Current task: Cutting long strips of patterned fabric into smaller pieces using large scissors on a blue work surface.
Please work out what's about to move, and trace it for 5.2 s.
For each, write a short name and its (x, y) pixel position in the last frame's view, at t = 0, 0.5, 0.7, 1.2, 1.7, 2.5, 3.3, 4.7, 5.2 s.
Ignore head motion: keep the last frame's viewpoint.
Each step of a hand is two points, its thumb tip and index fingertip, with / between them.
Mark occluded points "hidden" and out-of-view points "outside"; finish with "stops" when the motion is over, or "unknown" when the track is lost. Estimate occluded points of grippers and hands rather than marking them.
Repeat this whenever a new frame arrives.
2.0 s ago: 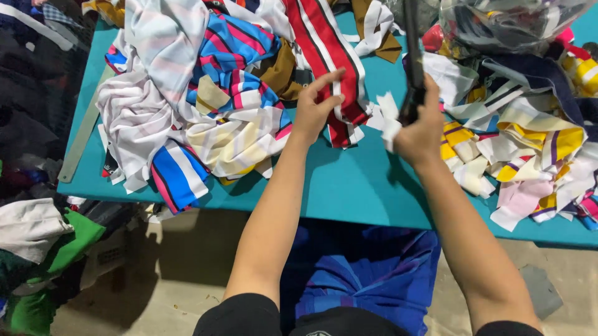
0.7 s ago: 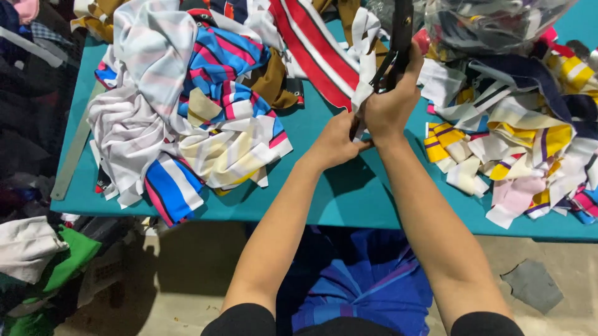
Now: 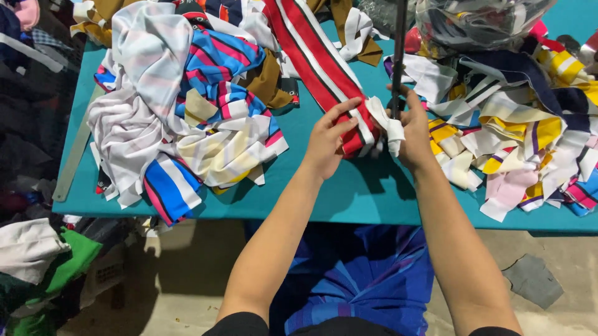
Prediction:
large black scissors with cloth-wrapped handle: (397, 79) (406, 84) (405, 84) (410, 83) (410, 83) (423, 85) (382, 138) (358, 144) (358, 144)
red, white and black striped fabric strip: (325, 75) (336, 80) (334, 80) (341, 85) (339, 84) (335, 81) (323, 69) (318, 65) (318, 66)
left hand: (357, 119)/(359, 100) (321, 70)/(308, 87) (336, 111)/(329, 97) (366, 165)/(345, 181) (363, 133)/(353, 136) (364, 122)/(369, 94) (329, 87)/(337, 75) (350, 113)/(337, 62) (352, 113)/(339, 63)
right hand: (376, 115)/(391, 87) (396, 125)/(417, 97) (403, 130)/(421, 96) (399, 122)/(421, 91) (398, 127)/(421, 92) (394, 119)/(426, 89) (387, 186)/(381, 146) (358, 189)/(353, 166) (352, 189)/(349, 165)

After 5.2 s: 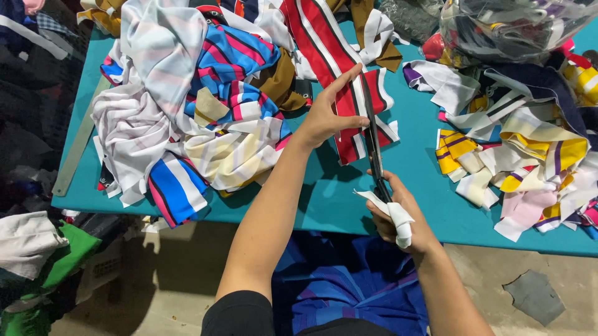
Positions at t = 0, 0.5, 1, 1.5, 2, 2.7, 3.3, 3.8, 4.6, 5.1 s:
left hand: (371, 122)/(360, 67) (361, 105)/(358, 68) (367, 115)/(359, 65) (368, 118)/(357, 65) (364, 111)/(357, 64) (366, 117)/(358, 67) (366, 113)/(358, 66) (367, 119)/(359, 67) (364, 119)/(358, 69) (361, 111)/(359, 70)
right hand: (366, 200)/(364, 175) (368, 202)/(363, 183) (368, 200)/(363, 183) (366, 200)/(361, 184) stops

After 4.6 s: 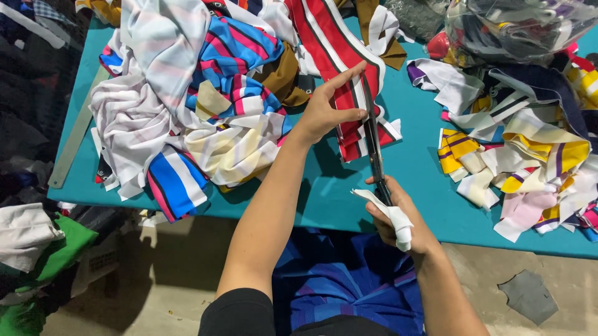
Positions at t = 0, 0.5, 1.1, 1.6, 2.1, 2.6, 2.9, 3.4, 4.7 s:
large black scissors with cloth-wrapped handle: (375, 155) (375, 157) (375, 157) (379, 162) (426, 103) (441, 88) (487, 98) (414, 91) (379, 166)
left hand: (368, 117)/(364, 66) (366, 109)/(364, 67) (366, 119)/(361, 66) (348, 85)/(352, 64) (347, 88)/(346, 65) (350, 95)/(354, 71) (358, 99)/(368, 80) (356, 101)/(366, 78) (356, 100)/(358, 71)
right hand: (367, 203)/(364, 186) (367, 203)/(362, 186) (368, 203)/(363, 188) (380, 209)/(374, 187) (390, 152)/(423, 108) (415, 116)/(453, 93) (434, 114)/(498, 100) (401, 120)/(422, 95) (386, 215)/(374, 186)

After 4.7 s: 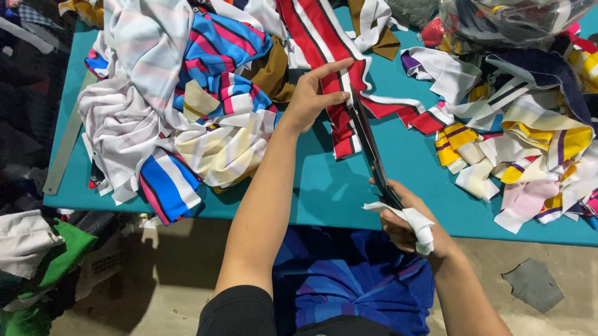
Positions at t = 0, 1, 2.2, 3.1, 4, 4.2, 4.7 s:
large black scissors with cloth-wrapped handle: (374, 161) (369, 144) (367, 142) (368, 152) (436, 71) (462, 72) (405, 76)
left hand: (347, 93)/(349, 63) (348, 98)/(349, 59) (356, 106)/(347, 52) (339, 80)/(339, 50) (350, 83)/(352, 52) (351, 97)/(360, 59) (359, 96)/(359, 58)
right hand: (382, 211)/(369, 181) (369, 184)/(361, 160) (362, 185)/(358, 164) (361, 199)/(368, 163) (414, 111)/(446, 79) (438, 104)/(478, 77) (411, 116)/(420, 79)

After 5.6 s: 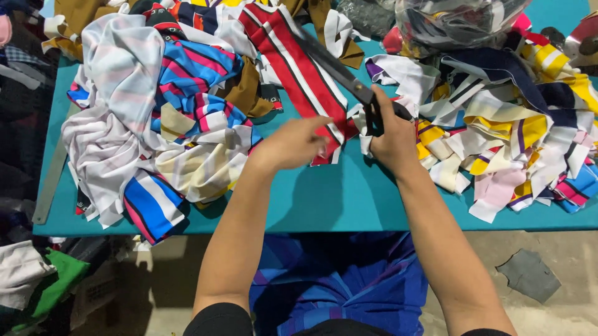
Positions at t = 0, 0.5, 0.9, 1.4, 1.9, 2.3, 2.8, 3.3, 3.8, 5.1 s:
large black scissors with cloth-wrapped handle: (362, 91) (395, 79) (399, 78) (382, 85) (380, 81) (380, 81) (391, 82) (391, 121) (364, 178) (347, 152)
red, white and black striped fabric strip: (316, 89) (338, 89) (345, 90) (338, 95) (330, 93) (333, 98) (329, 96) (322, 90) stops
left hand: (324, 141)/(333, 123) (301, 73)/(282, 57) (342, 158)/(334, 158) (345, 114)/(337, 119) (335, 103)/(337, 84) (333, 114)/(355, 112) (339, 112)/(348, 100) (330, 106)/(335, 89) (323, 104)/(322, 71) (337, 124)/(321, 71)
right hand: (372, 129)/(373, 89) (396, 107)/(413, 81) (394, 107)/(413, 82) (381, 120)/(395, 86) (385, 122)/(395, 86) (385, 123)/(394, 86) (378, 114)/(402, 83) (396, 149)/(385, 126) (381, 209)/(360, 194) (346, 192)/(338, 176)

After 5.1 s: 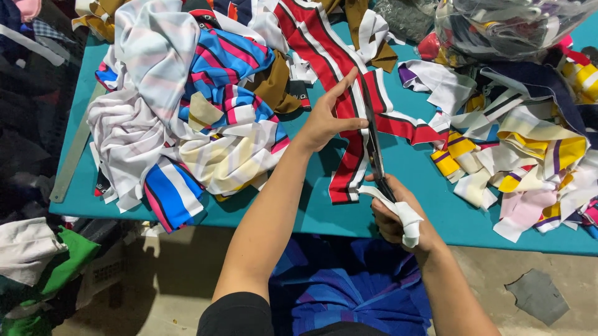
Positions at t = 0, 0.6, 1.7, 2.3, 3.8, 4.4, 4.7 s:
left hand: (369, 127)/(357, 71) (371, 129)/(359, 72) (367, 124)/(355, 70) (363, 119)/(360, 77) (363, 125)/(359, 78) (361, 114)/(359, 78) (361, 120)/(357, 78)
right hand: (372, 197)/(364, 180) (367, 203)/(362, 184) (368, 207)/(360, 190) (369, 210)/(361, 190) (368, 210)/(361, 192) (371, 222)/(366, 188) (373, 217)/(365, 184)

